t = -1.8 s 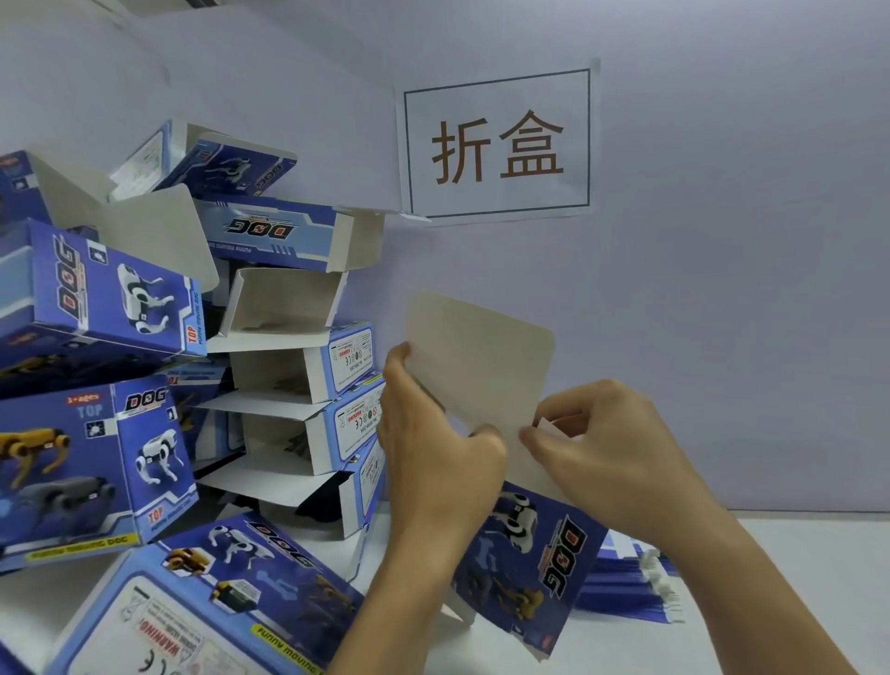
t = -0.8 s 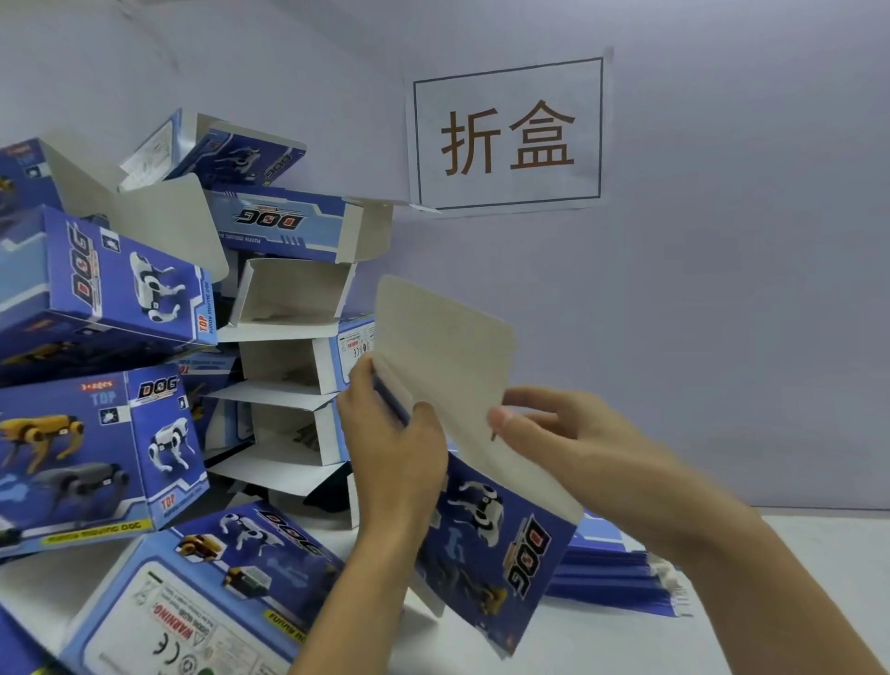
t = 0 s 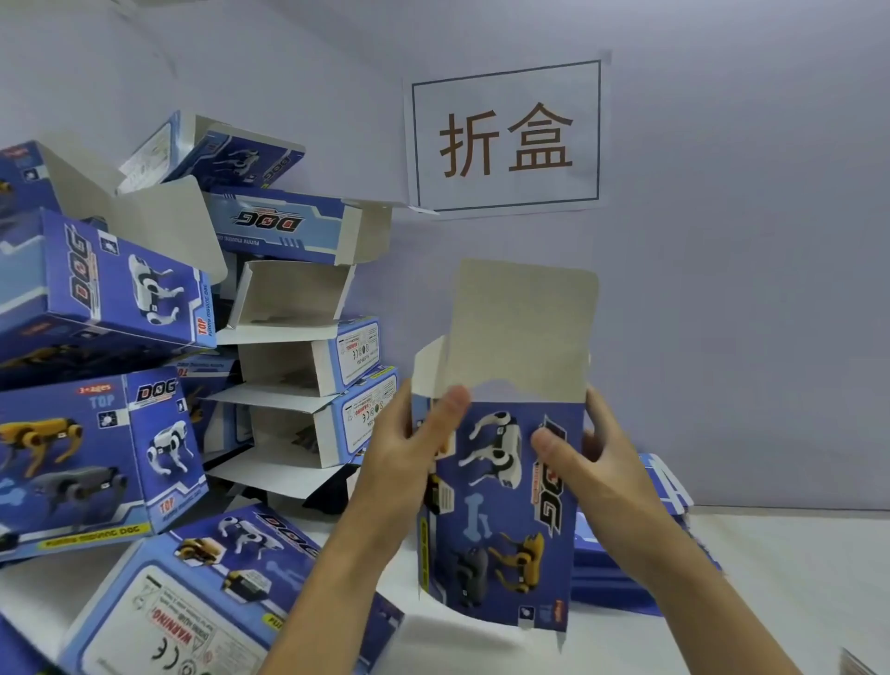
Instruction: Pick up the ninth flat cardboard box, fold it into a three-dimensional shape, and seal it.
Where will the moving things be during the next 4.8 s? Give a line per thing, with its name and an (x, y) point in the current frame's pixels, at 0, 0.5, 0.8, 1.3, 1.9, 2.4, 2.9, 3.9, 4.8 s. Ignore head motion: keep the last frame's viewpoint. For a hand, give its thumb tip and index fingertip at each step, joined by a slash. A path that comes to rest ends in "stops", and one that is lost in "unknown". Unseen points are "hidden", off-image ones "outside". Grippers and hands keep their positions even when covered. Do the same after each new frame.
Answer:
blue robot-dog cardboard box: (501, 504) (522, 487) (530, 494) (520, 493) (523, 507) (524, 526) (523, 532) (579, 481) (583, 584)
left hand: (463, 391)/(462, 374) (530, 414)/(491, 371) (531, 418)/(502, 389) (521, 413)/(449, 329) (499, 398)/(471, 370) (438, 397)/(444, 368) (443, 388)/(448, 341) (426, 369)/(443, 346) (466, 437)/(474, 411)
right hand: (526, 440)/(534, 378) (562, 395)/(560, 366) (560, 407)/(572, 360) (548, 408)/(577, 339) (543, 382)/(531, 370) (558, 393)/(558, 378) (559, 388)/(545, 364) (644, 350)/(639, 326) (559, 412)/(543, 416)

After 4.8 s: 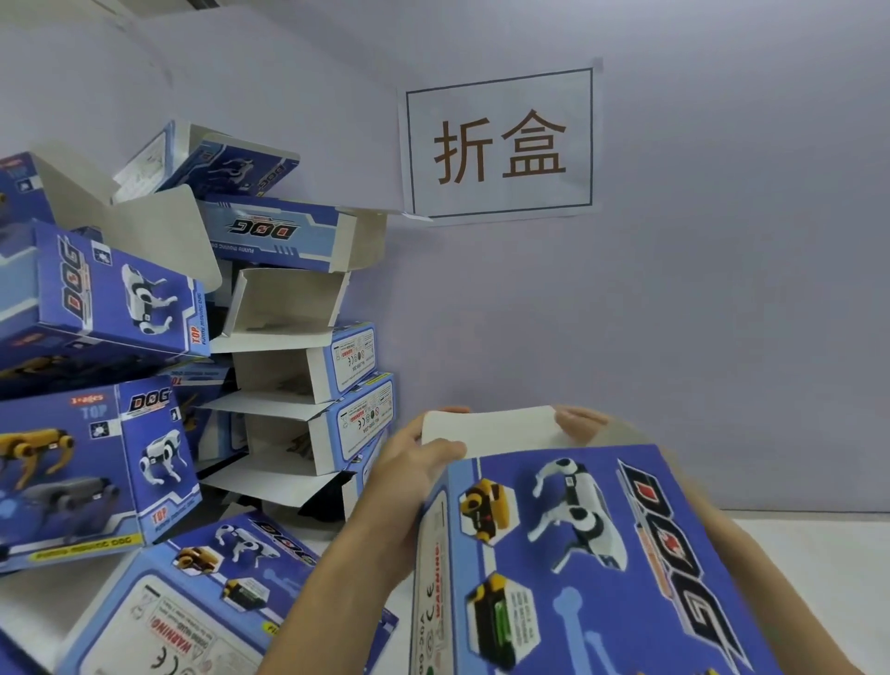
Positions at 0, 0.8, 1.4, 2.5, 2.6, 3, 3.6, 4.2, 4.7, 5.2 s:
blue robot-dog cardboard box: (577, 592) (580, 607) (563, 470) (513, 522) (517, 525) (516, 539) (506, 537) (506, 532) (511, 531) (516, 531)
left hand: (461, 444)/(468, 418) (477, 446)/(479, 428) (382, 395)/(389, 393) (462, 393)/(465, 409) (449, 375)/(456, 410) (445, 408)/(439, 366) (465, 399)/(454, 405) (478, 407)/(474, 413) (462, 398)/(487, 407) (473, 409)/(499, 406)
right hand: (552, 418)/(537, 422) (540, 444)/(520, 425) (602, 388)/(587, 355) (569, 363)/(522, 391) (554, 378)/(528, 405) (547, 400)/(537, 374) (533, 395)/(513, 401) (529, 428)/(526, 421) (544, 436)/(529, 420) (554, 424)/(540, 420)

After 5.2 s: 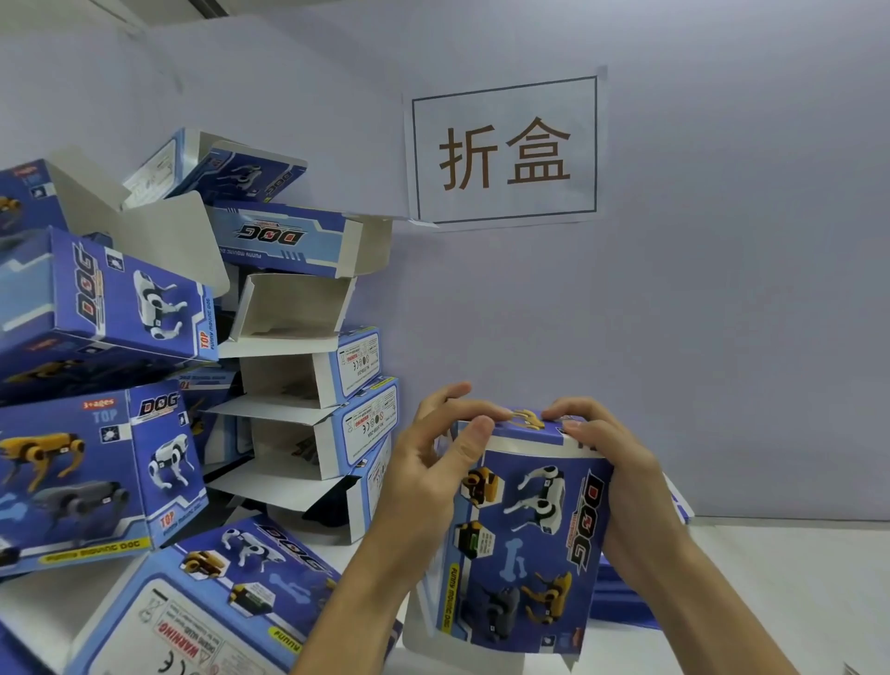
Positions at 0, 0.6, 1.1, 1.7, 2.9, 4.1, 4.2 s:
blue robot-dog cardboard box: (521, 537) (521, 538) (514, 533) (513, 531) (430, 386) (492, 585) (495, 589)
left hand: (479, 415)/(505, 413) (500, 410)/(520, 420) (458, 416)/(482, 410) (514, 460)/(507, 433) (328, 381)/(335, 383) (428, 488)/(454, 479) (435, 478)/(460, 478)
right hand: (559, 430)/(545, 426) (568, 425)/(550, 419) (555, 425)/(538, 412) (553, 431)/(538, 416) (520, 434)/(500, 503) (534, 536)/(508, 497) (563, 473)/(531, 483)

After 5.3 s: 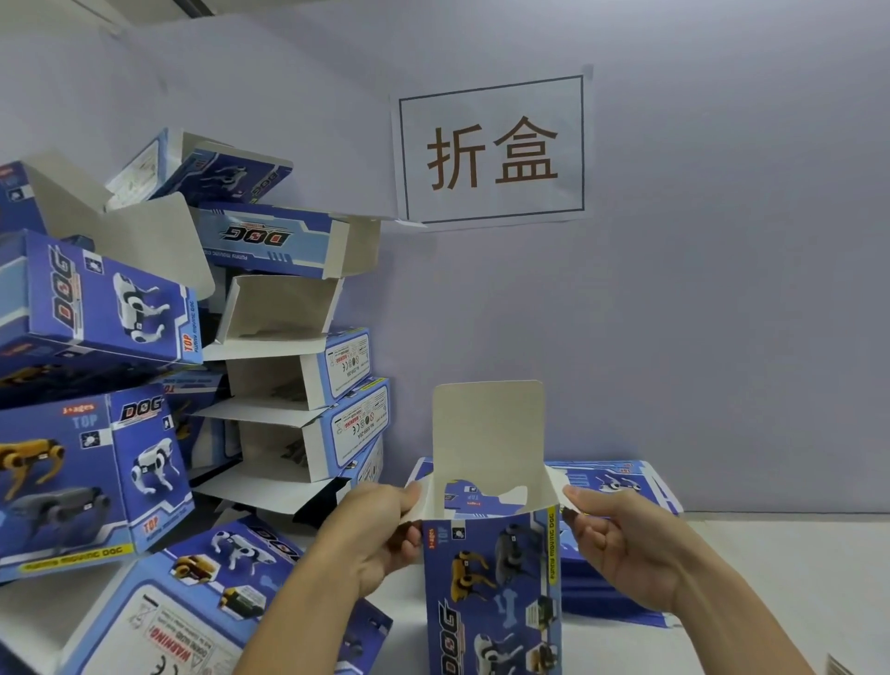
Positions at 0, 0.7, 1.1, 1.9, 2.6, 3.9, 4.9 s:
blue robot-dog cardboard box: (492, 592) (490, 605) (489, 613) (498, 606) (504, 614) (514, 527) (519, 514)
left hand: (416, 490)/(430, 506) (468, 434)/(467, 472) (457, 446)/(467, 491) (450, 439)/(461, 422) (478, 425)/(491, 396) (498, 507)/(485, 422) (480, 435)/(478, 412)
right hand: (555, 499)/(544, 501) (548, 434)/(553, 478) (544, 440)/(539, 479) (550, 419)/(541, 410) (546, 413)/(542, 389) (605, 434)/(573, 426) (551, 414)/(537, 420)

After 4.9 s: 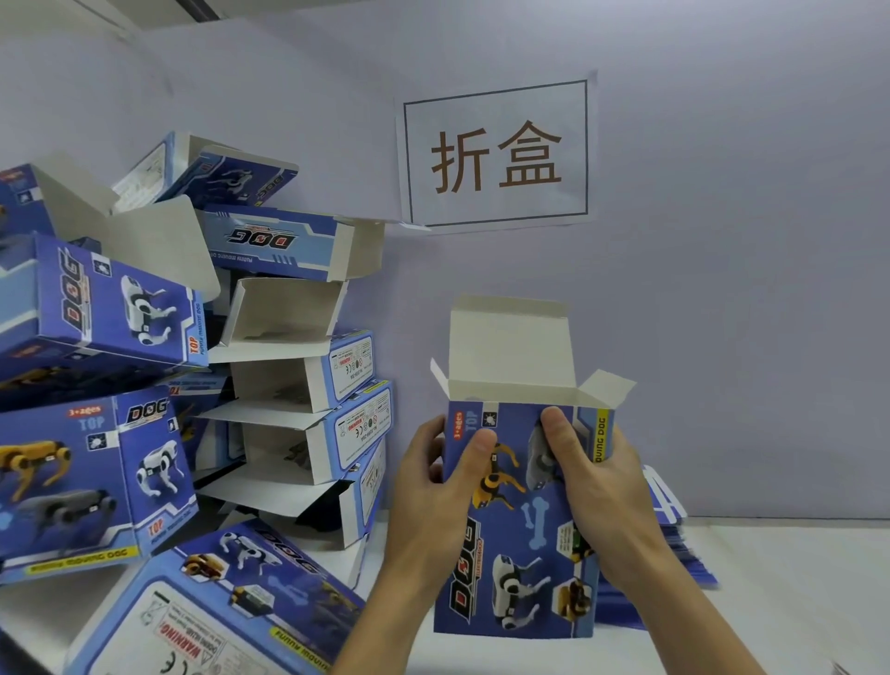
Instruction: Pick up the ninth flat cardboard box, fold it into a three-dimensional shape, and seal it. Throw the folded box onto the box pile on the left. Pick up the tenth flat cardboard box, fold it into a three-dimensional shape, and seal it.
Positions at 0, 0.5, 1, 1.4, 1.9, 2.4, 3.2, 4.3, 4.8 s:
blue robot-dog cardboard box: (523, 518) (510, 514) (485, 501) (537, 473) (565, 433) outside outside stops
blue robot-dog cardboard box: (620, 546) (620, 546) (620, 546) (620, 546) (620, 546) (620, 546) (537, 540) (496, 429) (538, 502)
left hand: (485, 439)/(482, 416) (452, 427)/(462, 421) (410, 405)/(446, 423) (495, 433)/(492, 432) (514, 512)/(495, 457) (343, 35)/(372, 97) (492, 558)/(490, 515) (445, 411)/(397, 397) (480, 444)/(468, 437)
right hand: (556, 418)/(541, 424) (545, 417)/(526, 408) (525, 445)/(504, 448) (576, 416)/(548, 440) (654, 408)/(570, 413) unknown

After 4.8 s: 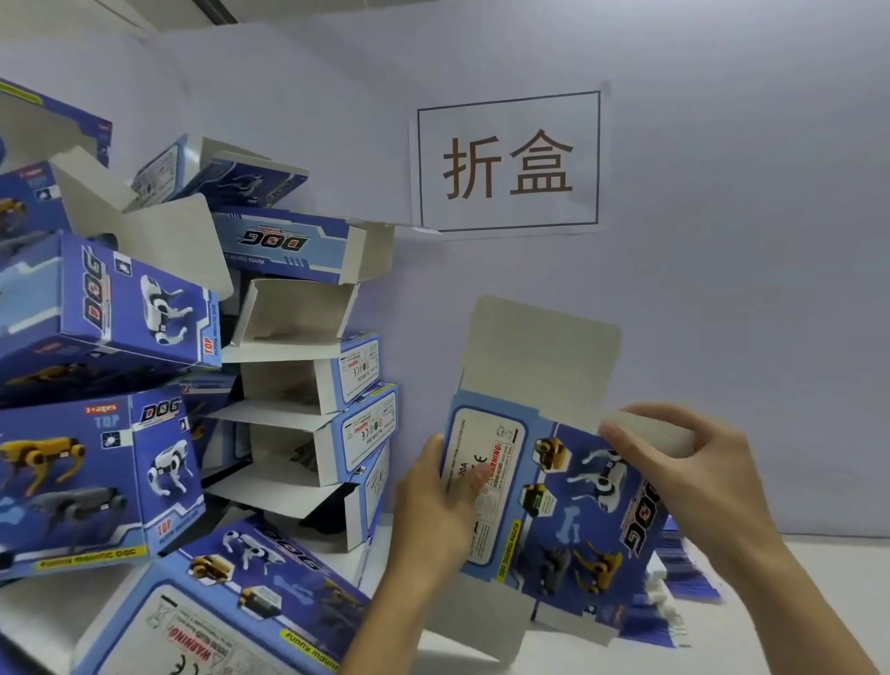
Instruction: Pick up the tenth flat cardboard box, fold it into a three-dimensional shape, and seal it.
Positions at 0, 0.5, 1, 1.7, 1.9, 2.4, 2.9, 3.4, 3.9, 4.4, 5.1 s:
blue robot-dog cardboard box: (556, 512) (563, 521) (587, 535) (561, 510) (565, 508) (582, 459) (564, 454) (535, 479) (550, 477) (539, 493) (500, 482)
left hand: (488, 451)/(476, 444) (495, 455)/(524, 367) (512, 457)/(530, 424) (509, 427)/(473, 345) (502, 448)/(508, 364) (518, 445)/(511, 333) (554, 509)/(483, 344) (534, 475)/(463, 383) (536, 474)/(461, 380) (539, 468)/(514, 435) (479, 434)/(463, 443)
right hand: (608, 430)/(614, 409) (583, 436)/(577, 437) (585, 436)/(594, 458) (594, 405)/(608, 443) (605, 406)/(620, 435) (614, 374)/(627, 415) (593, 384)/(586, 415) (533, 488)/(538, 391) (565, 447)/(550, 413) (557, 435)/(575, 405) (532, 469)/(523, 439)

